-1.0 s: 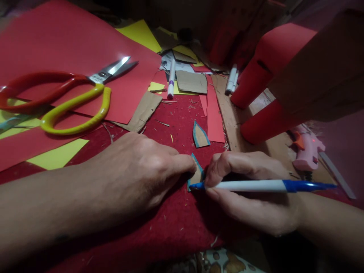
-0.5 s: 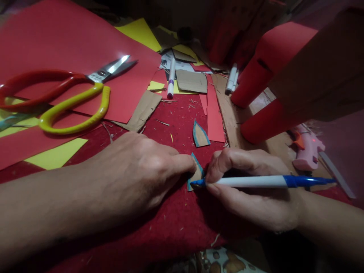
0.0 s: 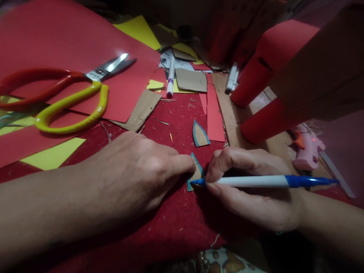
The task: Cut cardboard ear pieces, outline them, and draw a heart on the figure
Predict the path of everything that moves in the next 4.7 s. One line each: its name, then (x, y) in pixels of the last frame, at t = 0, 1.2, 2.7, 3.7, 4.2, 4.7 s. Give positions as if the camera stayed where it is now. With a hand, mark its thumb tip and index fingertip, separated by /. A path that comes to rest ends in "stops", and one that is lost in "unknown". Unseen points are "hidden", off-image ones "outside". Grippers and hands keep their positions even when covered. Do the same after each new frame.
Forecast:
blue and white marker: (263, 181) (261, 180) (262, 188) (260, 187) (272, 178) (267, 165)
left hand: (178, 159)/(180, 183) (174, 165)/(184, 182) (176, 162)/(180, 184) (171, 163)/(179, 184) (175, 160)/(179, 184) (188, 202)/(199, 205)
right hand: (203, 188)/(213, 192) (204, 185)/(211, 189) (207, 195)/(220, 204) (208, 197)/(221, 207) (213, 186)/(226, 194) (218, 171)/(227, 175)

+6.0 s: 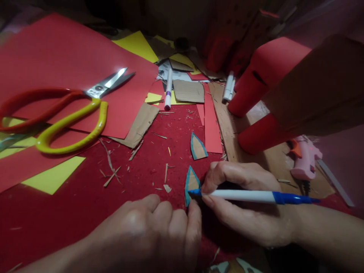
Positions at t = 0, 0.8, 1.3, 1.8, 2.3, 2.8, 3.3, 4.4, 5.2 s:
blue and white marker: (253, 196) (251, 191) (258, 186) (260, 184) (257, 181) (250, 185) (253, 180) (256, 180) (265, 175)
left hand: (183, 221)/(192, 208) (182, 222)/(194, 204) (174, 226)/(189, 209) (177, 226)/(194, 197) (173, 229)/(189, 200) (168, 227)/(186, 200) (167, 225)/(187, 198) (170, 230)/(186, 202) (189, 235)/(198, 226)
right hand: (203, 197)/(215, 206) (201, 192)/(210, 198) (205, 183)/(212, 193) (207, 180)/(211, 187) (205, 173)/(210, 177) (203, 179)/(206, 183) (204, 176)/(207, 180) (205, 173)/(209, 178) (209, 166)/(218, 169)

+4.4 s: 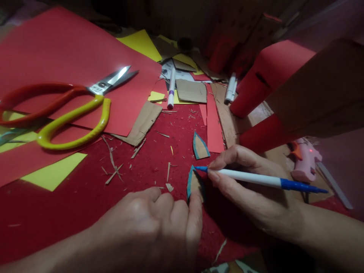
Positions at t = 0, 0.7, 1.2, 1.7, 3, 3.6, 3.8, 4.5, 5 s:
blue and white marker: (259, 180) (270, 175) (265, 176) (263, 173) (323, 147) (285, 147) (282, 148) (280, 153) (271, 166)
small white cap of blue marker: hidden hidden hidden (166, 157) (168, 132) (162, 146) (171, 150) (174, 157) (178, 162)
left hand: (171, 230)/(187, 202) (190, 235)/(200, 226) unknown
right hand: (208, 172)/(212, 177) (212, 165)/(222, 168) (216, 170)/(220, 170) (212, 167)/(221, 168) (240, 131)/(248, 139) (223, 138)/(231, 146) (221, 139)/(229, 146) (219, 148)/(224, 152) (203, 173)/(224, 168)

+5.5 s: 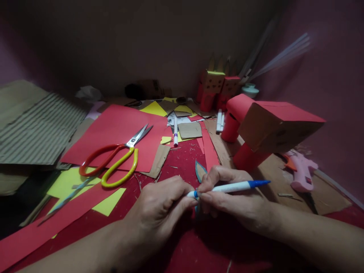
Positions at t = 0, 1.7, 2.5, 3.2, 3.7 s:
small white cap of blue marker: (191, 195) hidden hidden (186, 153) (186, 154)
left hand: (191, 195)/(192, 215) (181, 155)/(176, 148) (181, 159)/(177, 149) (183, 166)/(178, 158) (182, 166)/(178, 161)
right hand: (192, 206)/(204, 196) (199, 164)/(220, 180) (191, 180)/(216, 192) (196, 177)/(215, 192) (194, 180)/(216, 192)

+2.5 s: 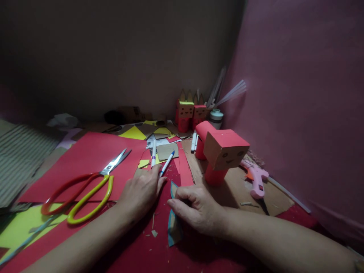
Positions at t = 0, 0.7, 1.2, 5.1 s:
white marker with purple tip: (154, 152) (154, 152) (154, 152) (252, 241)
white cap of purple marker: (153, 162) (153, 162) (153, 162) outside
left hand: (161, 181)/(157, 171) (163, 188)/(159, 180) (162, 188)/(158, 183) unknown

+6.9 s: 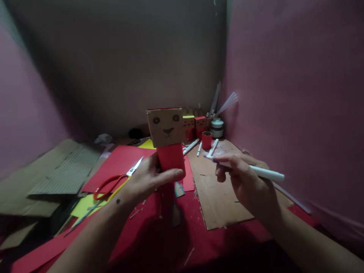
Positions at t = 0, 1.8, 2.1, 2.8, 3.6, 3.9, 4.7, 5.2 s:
white marker with purple tip: (248, 168) (173, 159) (172, 158) (172, 158) (167, 163) (168, 163) (166, 166) (170, 166)
red figure with cardboard box head: (168, 142) (105, 147) (99, 147) (85, 152) (91, 156) (82, 158) (75, 161) (58, 165)
left hand: (186, 171)/(177, 166) (158, 162)/(156, 162) (157, 157)/(157, 159) (159, 168)/(153, 164) (162, 169)/(156, 163) (164, 173)/(159, 162) (161, 170)/(152, 161) (160, 173)/(151, 166)
right hand: (223, 154)/(214, 161) (149, 157)/(152, 157) (149, 157)/(152, 157) (149, 156)/(152, 157) (146, 159)/(148, 160) (147, 161)/(148, 161) (145, 166)/(146, 167) (149, 169)/(149, 170)

